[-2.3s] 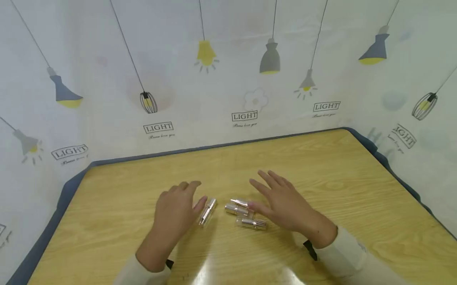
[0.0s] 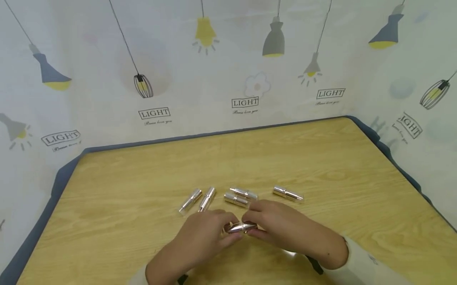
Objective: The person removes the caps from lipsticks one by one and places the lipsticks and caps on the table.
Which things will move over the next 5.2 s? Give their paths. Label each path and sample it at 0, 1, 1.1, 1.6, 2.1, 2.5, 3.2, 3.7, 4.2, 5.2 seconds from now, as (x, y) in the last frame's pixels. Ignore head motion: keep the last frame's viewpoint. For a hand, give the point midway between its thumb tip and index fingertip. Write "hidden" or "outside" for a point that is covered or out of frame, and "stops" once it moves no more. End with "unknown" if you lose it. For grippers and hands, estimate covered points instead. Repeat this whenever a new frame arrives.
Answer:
metallic lipstick tube: (244, 227) (256, 213) (258, 209) (252, 210) (245, 210) (244, 208) (240, 205) stops
clear lipstick cap: (234, 229) (220, 213) (221, 209) (220, 209) (223, 209) (226, 209) (228, 209) (228, 209) (229, 212) (229, 212)
left hand: (241, 228) (230, 211) (227, 208) (228, 208) (228, 208) (230, 207) (231, 206) (231, 205) (221, 202) (235, 225)
right hand: (246, 227) (258, 214) (259, 211) (252, 209) (244, 209) (244, 208) (238, 207) (240, 206) (258, 199) (279, 192)

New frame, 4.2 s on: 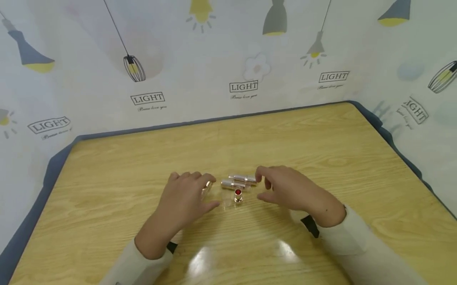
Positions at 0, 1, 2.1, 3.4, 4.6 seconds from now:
metallic lipstick tube: (282, 180) (279, 180) (244, 201) (245, 203) (245, 205)
clear lipstick cap: hidden hidden (246, 216) (230, 204) (205, 195)
left hand: (219, 192) (233, 216) (238, 210) (228, 204) (218, 188)
right hand: (257, 189) (278, 181) (243, 203) stops

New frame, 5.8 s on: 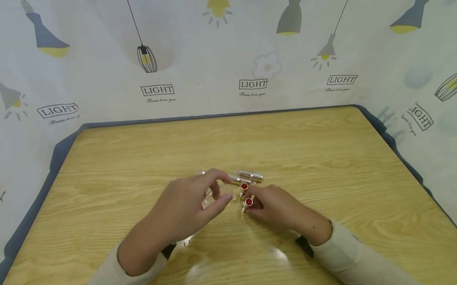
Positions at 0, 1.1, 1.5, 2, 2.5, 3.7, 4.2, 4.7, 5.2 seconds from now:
clear lipstick cap: (211, 201) (238, 204) (237, 206) (237, 206) (238, 206) (238, 208) hidden hidden hidden
left hand: (231, 187) (238, 196) (237, 201) (236, 201) (237, 202) (231, 199) (232, 202) (235, 204) (238, 205)
right hand: (246, 204) (256, 200) (256, 200) (255, 200) (255, 201) (259, 176) (251, 176) (251, 176) (258, 174)

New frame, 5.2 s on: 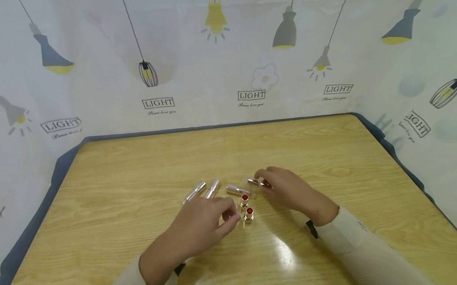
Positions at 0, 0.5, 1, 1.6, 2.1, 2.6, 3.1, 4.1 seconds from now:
metallic lipstick tube: (259, 183) (260, 190) (254, 212) (256, 219) (257, 218) (258, 220) (266, 207) (266, 201)
clear lipstick cap: (249, 180) (248, 188) (241, 211) (242, 219) (242, 219) (243, 220) (232, 209) (235, 210)
left hand: (238, 215) (240, 204) (249, 207) (249, 217) (249, 218) (251, 219) (237, 210) (238, 211)
right hand: (258, 183) (259, 191) (255, 209) (256, 217) (260, 219) (260, 219) (267, 208) (268, 204)

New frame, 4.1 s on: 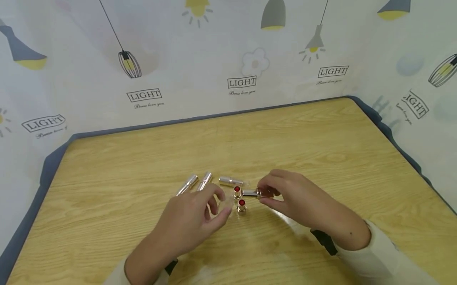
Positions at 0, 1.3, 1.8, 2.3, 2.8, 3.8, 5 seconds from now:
metallic lipstick tube: (257, 193) (257, 193) (257, 194) (258, 192) (258, 209) (249, 225) (246, 221)
clear lipstick cap: (224, 204) (230, 222) stops
left hand: (227, 205) (233, 220) (232, 219) (232, 220) (231, 216) (224, 204) (222, 207)
right hand: (259, 196) (258, 196) (258, 197) (257, 195) (258, 210) (247, 222) (256, 208)

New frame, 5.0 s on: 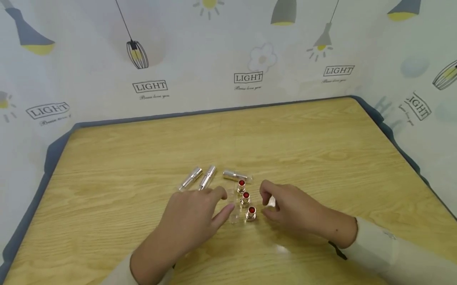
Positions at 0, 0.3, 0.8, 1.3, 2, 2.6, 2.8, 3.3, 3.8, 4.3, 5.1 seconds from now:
metallic lipstick tube: (236, 176) (236, 176) (236, 176) (234, 176) (241, 169) (261, 170) (254, 181) (254, 192) (252, 199) (253, 196) (249, 211)
clear lipstick cap: (246, 179) (246, 179) hidden hidden hidden (267, 180) (259, 193) (250, 207) (245, 213) (240, 202) (233, 212)
left hand: (229, 201) (228, 200) (227, 199) (224, 197) (224, 196) (226, 197) (228, 196) (241, 205) (243, 213) (238, 204) (241, 211)
right hand: (261, 202) (252, 177) (237, 172) (232, 173) (237, 170) (256, 172) (251, 179) (250, 191) (252, 191) (250, 194) (248, 212)

